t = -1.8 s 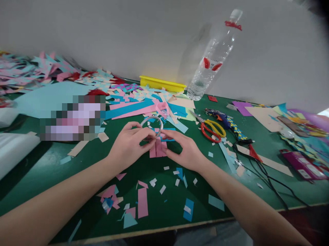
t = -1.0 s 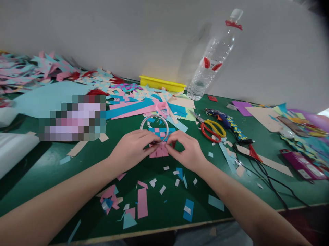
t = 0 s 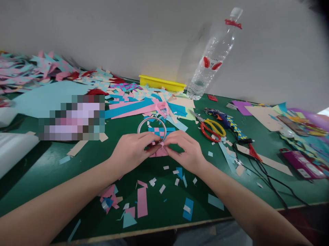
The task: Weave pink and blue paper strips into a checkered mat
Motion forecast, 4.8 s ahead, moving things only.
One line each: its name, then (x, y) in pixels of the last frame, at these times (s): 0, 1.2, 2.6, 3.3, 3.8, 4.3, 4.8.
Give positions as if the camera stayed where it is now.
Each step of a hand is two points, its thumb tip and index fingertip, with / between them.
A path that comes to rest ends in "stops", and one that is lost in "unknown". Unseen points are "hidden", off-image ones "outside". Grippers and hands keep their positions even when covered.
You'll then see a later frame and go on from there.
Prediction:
thin white tape roll: (152, 131) (158, 135) (126, 121) (124, 117) stops
left hand: (161, 145)/(159, 143) (159, 146)/(160, 148) (139, 124)/(139, 119) (159, 136)/(156, 141) (164, 140)/(162, 147) (161, 147)/(161, 150) (151, 133)/(154, 129)
right hand: (167, 146)/(164, 147) (167, 147)/(166, 153) (169, 143)/(167, 138) (164, 149)/(162, 132) (167, 149)/(161, 149) (166, 150)/(160, 150) (173, 136)/(170, 136)

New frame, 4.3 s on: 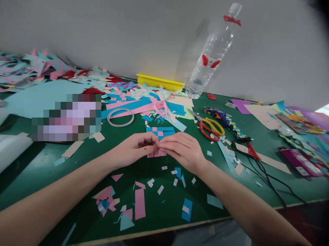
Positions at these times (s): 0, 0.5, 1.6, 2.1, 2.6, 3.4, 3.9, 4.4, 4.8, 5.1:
left hand: (159, 147)/(159, 150) (148, 133)/(152, 129) (153, 143)/(155, 130) (154, 145)/(159, 141) (153, 146)/(158, 143) (153, 149)/(160, 141) (154, 148)/(161, 142) (154, 146)/(159, 144) stops
right hand: (164, 150)/(158, 150) (171, 136)/(168, 136) (165, 140)/(165, 144) (169, 145)/(168, 151) (161, 163)/(167, 164) (158, 164)/(165, 161) (167, 141)/(168, 150) (165, 142)/(166, 151) (166, 149)/(165, 158) (158, 168)/(167, 165)

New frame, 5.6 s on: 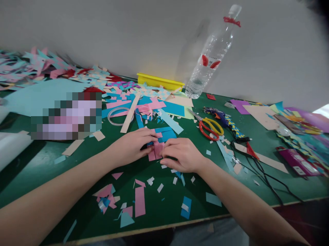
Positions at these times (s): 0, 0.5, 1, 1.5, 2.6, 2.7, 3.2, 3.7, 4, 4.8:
left hand: (154, 147)/(158, 144) (157, 141)/(161, 140) (152, 138)/(156, 135) (150, 139)/(156, 136) (152, 139)/(156, 137) (151, 139)/(156, 137) (153, 145)/(159, 135) (152, 145)/(157, 134) (152, 144)/(155, 140) (156, 140)/(155, 139)
right hand: (159, 164)/(165, 161) (170, 144)/(167, 138) (161, 144)/(160, 144) (158, 143)/(158, 146) (154, 149)/(160, 150) (156, 149)/(158, 148) (164, 144)/(162, 139) stops

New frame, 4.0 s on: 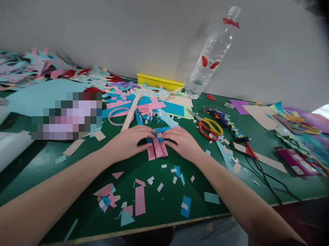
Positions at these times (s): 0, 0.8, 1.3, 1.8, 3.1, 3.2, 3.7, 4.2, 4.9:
left hand: (152, 144)/(155, 140) (156, 140)/(155, 139) (152, 137)/(154, 139) (154, 144)/(153, 138) (158, 147)/(155, 139) stops
right hand: (164, 142)/(161, 141) (164, 142)/(160, 140) (157, 145)/(156, 145) (157, 142)/(156, 144) (156, 141)/(156, 145) (156, 141)/(156, 145) (156, 142)/(156, 145) stops

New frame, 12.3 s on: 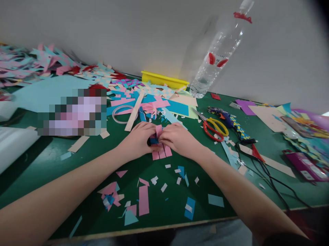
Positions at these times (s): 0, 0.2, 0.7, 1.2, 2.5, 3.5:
right hand: (161, 140)/(161, 145) (161, 142)/(160, 145) (162, 140)/(161, 145) (160, 140)/(161, 144) (162, 141)/(162, 143) (167, 129)/(167, 132)

